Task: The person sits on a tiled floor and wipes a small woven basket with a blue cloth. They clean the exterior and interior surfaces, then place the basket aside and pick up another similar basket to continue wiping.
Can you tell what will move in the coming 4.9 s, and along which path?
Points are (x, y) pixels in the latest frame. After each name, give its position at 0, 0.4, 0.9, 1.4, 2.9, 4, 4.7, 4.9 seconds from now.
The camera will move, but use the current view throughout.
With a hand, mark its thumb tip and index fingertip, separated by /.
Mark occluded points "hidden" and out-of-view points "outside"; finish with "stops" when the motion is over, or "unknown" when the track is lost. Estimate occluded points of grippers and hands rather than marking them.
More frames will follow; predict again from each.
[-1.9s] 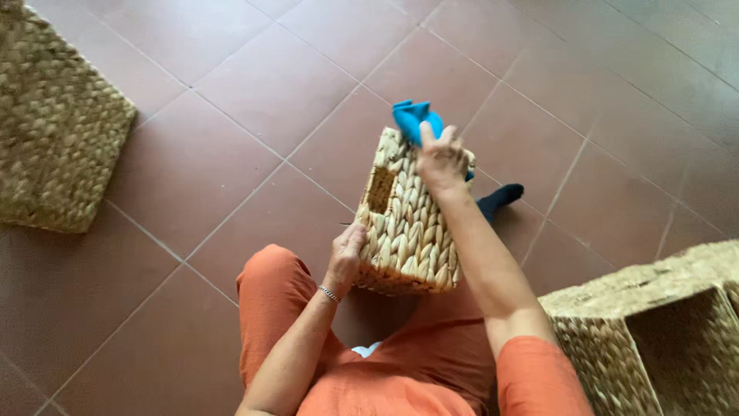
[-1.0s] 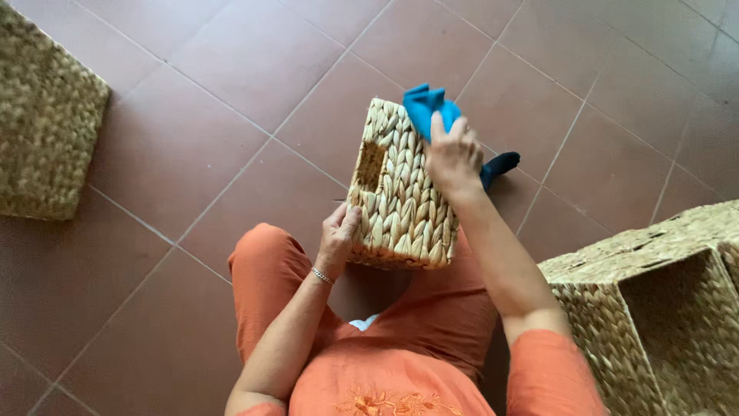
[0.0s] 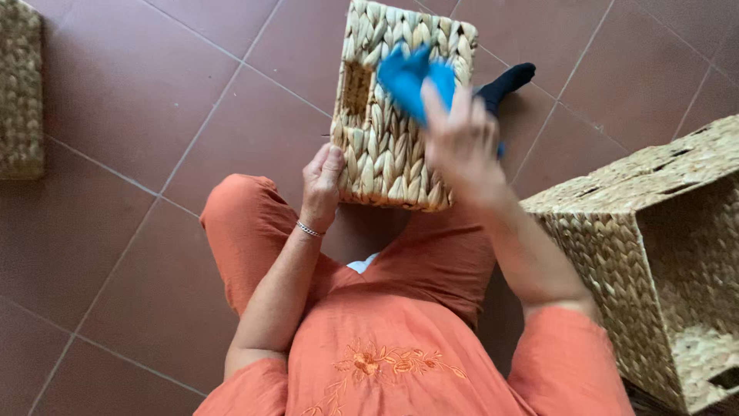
small woven basket: (401, 106) (399, 107) (383, 116) (288, 131) (342, 158) (352, 164) stops
blue cloth: (416, 83) (416, 144) (458, 53) (366, 140) (272, 208) (372, 134) (242, 179) (355, 91)
left hand: (335, 148)/(349, 154) (335, 154)/(350, 146) (310, 162)/(327, 156) (204, 215)/(219, 195) (245, 203)/(269, 193) (247, 180)/(266, 171) (251, 194)/(262, 182) (247, 186)/(265, 174)
right hand: (441, 126)/(432, 87) (436, 170)/(430, 135) (455, 68)/(473, 41) (372, 161)/(380, 136) (309, 219)/(290, 198) (393, 161)/(385, 133) (287, 186)/(260, 168) (374, 117)/(368, 89)

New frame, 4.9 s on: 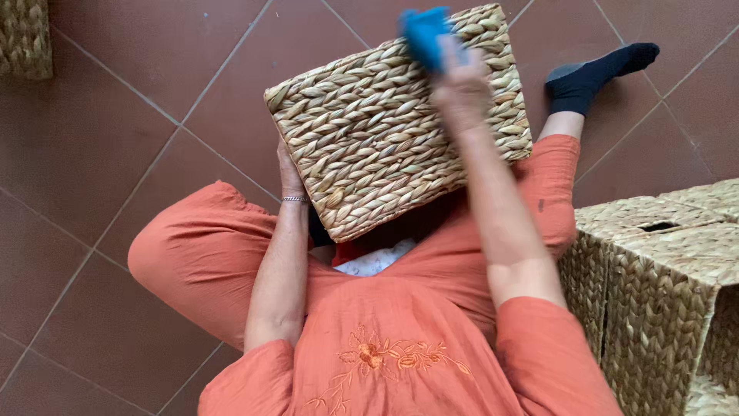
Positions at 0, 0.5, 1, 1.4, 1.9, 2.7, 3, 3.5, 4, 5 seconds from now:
small woven basket: (401, 120) (399, 115) (387, 125) (390, 125) (385, 131) (393, 126) (403, 118) (402, 122) (408, 95) (425, 94)
blue cloth: (428, 37) (320, 186) (521, 120) (324, 215) (512, 120) (536, 98) (304, 170) (505, 48) (578, 47) (370, 96)
left hand: (281, 131)/(302, 117) (278, 134)/(301, 119) (271, 132)/(295, 118) (265, 133)/(291, 116) (272, 128)/(295, 114) (274, 130)/(294, 114) (280, 130)/(303, 115) (274, 130)/(302, 123) (269, 126)/(290, 107) (299, 152)/(296, 130)
right hand: (443, 75)/(446, 38) (358, 205)/(342, 179) (499, 140)/(528, 117) (358, 230)/(341, 208) (490, 142)/(517, 121) (517, 112)/(546, 89) (348, 184)/(328, 161) (502, 56)/(523, 26) (570, 56)/(573, 37) (386, 136)/(384, 101)

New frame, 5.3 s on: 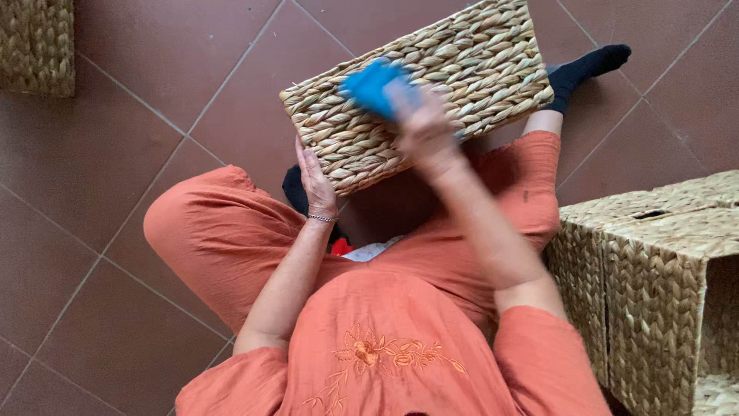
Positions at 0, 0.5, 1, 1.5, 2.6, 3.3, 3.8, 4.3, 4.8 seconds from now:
small woven basket: (418, 95) (417, 87) (421, 73) (421, 77) (413, 88) (413, 89) (415, 78) stops
blue cloth: (376, 89) (405, 45) (430, 75) (368, 121) (327, 162) (405, 122) (397, 112) (375, 110) (380, 107)
left hand: (305, 153)/(301, 135) (304, 138)/(302, 120) (313, 105)/(305, 90) (311, 115)/(310, 95) (296, 128)/(300, 112) (301, 127)/(302, 112) (351, 124)/(353, 106) (366, 124)/(366, 101) (366, 118)/(359, 96)
right hand: (416, 117)/(398, 83) (406, 86)/(412, 49) (443, 103)/(445, 73) (375, 155)/(378, 126) (355, 193)/(337, 160) (414, 161)/(424, 116) (425, 104)/(390, 116) (388, 120)/(387, 87) (394, 124)/(400, 104)

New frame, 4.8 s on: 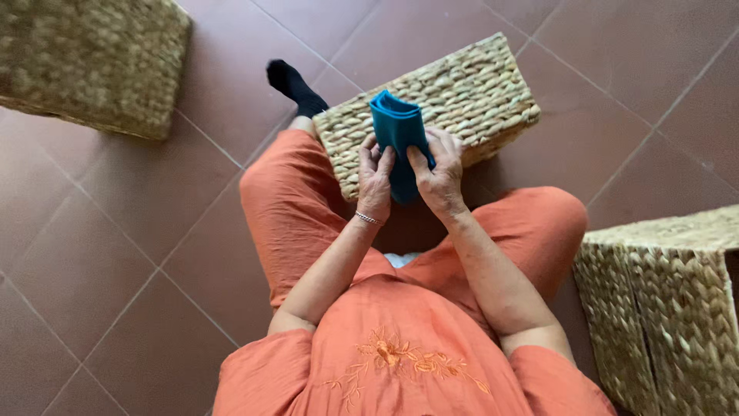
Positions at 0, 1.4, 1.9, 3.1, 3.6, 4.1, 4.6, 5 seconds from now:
small woven basket: (430, 116) (430, 116) (440, 125) (445, 140) (448, 139) (448, 130) stops
blue cloth: (400, 139) (367, 177) (486, 60) (474, 111) (475, 107) (479, 98) stops
left hand: (389, 150)/(384, 134) (353, 164)/(356, 149) (347, 165)/(338, 155) (375, 122)/(376, 126) (374, 115)/(370, 117) (335, 129)/(340, 128) (340, 129)/(340, 130) (344, 135)/(343, 134)
right hand: (410, 149)/(415, 134) (375, 179)/(373, 158) (488, 70)/(499, 62) (472, 122)/(488, 106) (466, 129)/(490, 101) (470, 120)/(492, 92) stops

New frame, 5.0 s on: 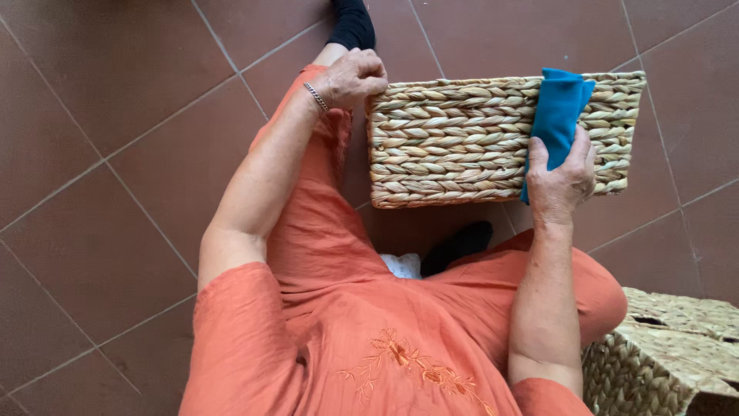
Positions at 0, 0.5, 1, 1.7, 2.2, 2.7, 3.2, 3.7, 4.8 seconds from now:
small woven basket: (502, 139) (502, 141) (504, 139) (503, 137) (489, 166) (492, 162) (485, 166) (474, 163) (486, 162)
blue cloth: (558, 121) (558, 122) (559, 120) (486, 114) (634, 133) (397, 196) (459, 157) (588, 133) (485, 133)
left hand: (383, 86)/(381, 82) (388, 80)/(389, 89) (390, 86)/(391, 88) (393, 79)/(385, 91) (378, 134)/(373, 146) (371, 118)/(360, 138) (364, 108)/(353, 133) stops
right hand: (533, 142)/(575, 125) (532, 144)/(576, 127) (534, 143)/(576, 127) (471, 156)/(488, 126) (604, 144)/(642, 132) (431, 213)/(428, 200) (460, 196)/(469, 181) (582, 152)/(604, 144) (480, 168)/(490, 158)

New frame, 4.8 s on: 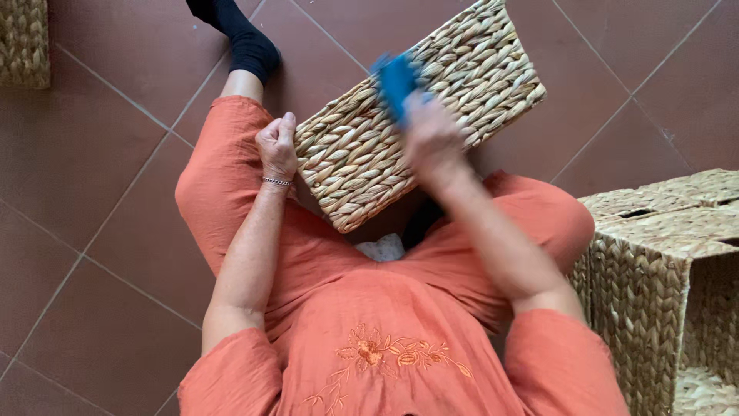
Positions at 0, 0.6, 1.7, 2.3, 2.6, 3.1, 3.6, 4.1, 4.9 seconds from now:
small woven basket: (418, 116) (410, 119) (419, 111) (366, 98) (352, 79) (349, 89) (350, 98) (347, 69) (344, 67)
blue cloth: (398, 88) (540, 68) (551, 99) (437, 120) (377, 134) (383, 128) (446, 117) (327, 150) outside
left hand: (288, 114)/(287, 139) (285, 108)/(284, 133) (362, 98)/(350, 126) (375, 197)/(344, 201) (343, 174)/(311, 179) (329, 173)/(260, 120) (319, 182)/(267, 119) (327, 166)/(253, 106) (336, 171)/(272, 114)
right hand: (409, 122)/(413, 108) (523, 81)/(551, 65) (543, 101)/(549, 103) (431, 140)/(451, 122) (396, 166)/(408, 139) (386, 151)/(396, 138) (445, 132)/(456, 130) (338, 177)/(346, 148) outside

